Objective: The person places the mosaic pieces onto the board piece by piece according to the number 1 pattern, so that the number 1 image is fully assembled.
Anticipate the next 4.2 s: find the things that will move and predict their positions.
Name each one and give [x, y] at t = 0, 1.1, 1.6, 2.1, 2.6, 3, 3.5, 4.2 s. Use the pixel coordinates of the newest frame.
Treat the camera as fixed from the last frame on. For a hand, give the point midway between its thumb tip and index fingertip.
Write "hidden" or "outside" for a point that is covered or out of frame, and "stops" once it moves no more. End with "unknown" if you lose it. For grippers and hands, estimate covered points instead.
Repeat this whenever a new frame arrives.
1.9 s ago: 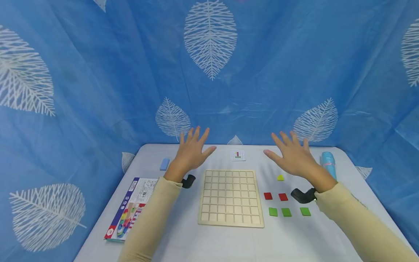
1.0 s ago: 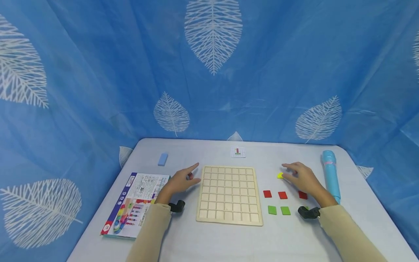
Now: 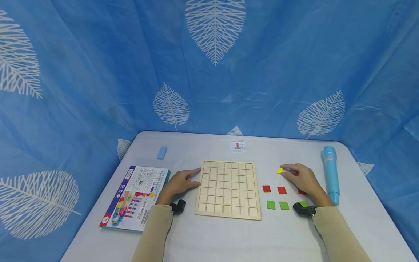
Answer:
yellow mosaic piece: [280, 170] [283, 167] [282, 163] [268, 163] [254, 164] [244, 166] [231, 166] [223, 168]
right hand: [285, 171] [288, 169] [286, 165] [272, 164] [257, 165] [247, 166] [233, 166] [225, 168]

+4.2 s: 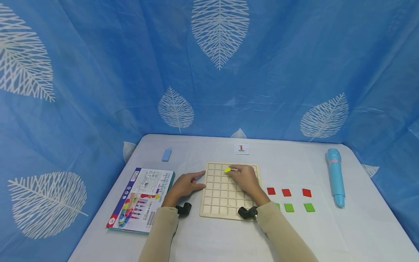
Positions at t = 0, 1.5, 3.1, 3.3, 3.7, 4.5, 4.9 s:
right hand: [229, 170] [227, 173] [277, 190] stops

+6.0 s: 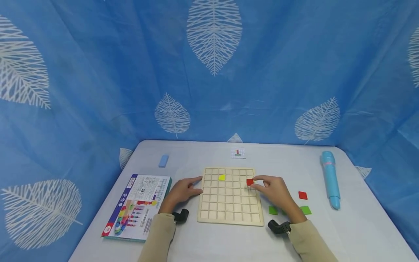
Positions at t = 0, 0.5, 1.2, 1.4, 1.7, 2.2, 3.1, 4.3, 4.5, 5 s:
red square mosaic tile: [250, 182] [238, 180] [231, 177] stops
right hand: [253, 184] [241, 181] [233, 177] [232, 178] [231, 178] [232, 178] [235, 173] [287, 195] stops

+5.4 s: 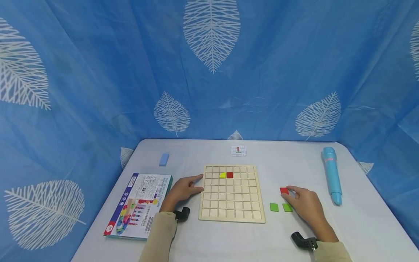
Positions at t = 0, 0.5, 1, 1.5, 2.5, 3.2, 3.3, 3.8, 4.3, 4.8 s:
red square mosaic tile: [284, 191] [284, 189] [283, 188] [276, 188] [251, 182] [238, 183] [236, 182] [231, 181] stops
right hand: [287, 193] [287, 192] [286, 192] [278, 190] [253, 184] [239, 184] [237, 184] [232, 182] stops

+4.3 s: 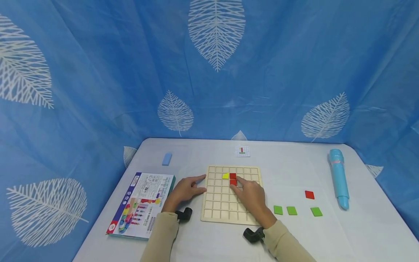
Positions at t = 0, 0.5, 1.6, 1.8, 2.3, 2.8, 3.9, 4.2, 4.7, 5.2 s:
right hand: [235, 183] [235, 183] [247, 186] [253, 190] [271, 199] [311, 198] [314, 197] [315, 197] [316, 198] [307, 198]

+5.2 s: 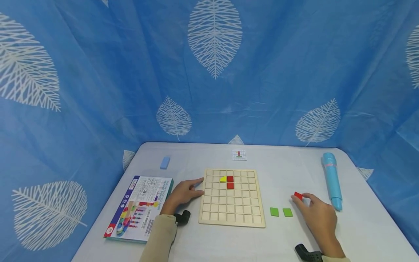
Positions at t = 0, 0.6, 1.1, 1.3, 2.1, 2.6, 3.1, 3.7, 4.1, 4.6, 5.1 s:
red square mosaic tile: [299, 196] [277, 195] [256, 193] [251, 193] [233, 193] stops
right hand: [302, 199] [278, 198] [258, 196] [252, 195] [233, 195] [231, 194] [231, 194] [232, 194] [241, 193] [257, 201] [274, 213]

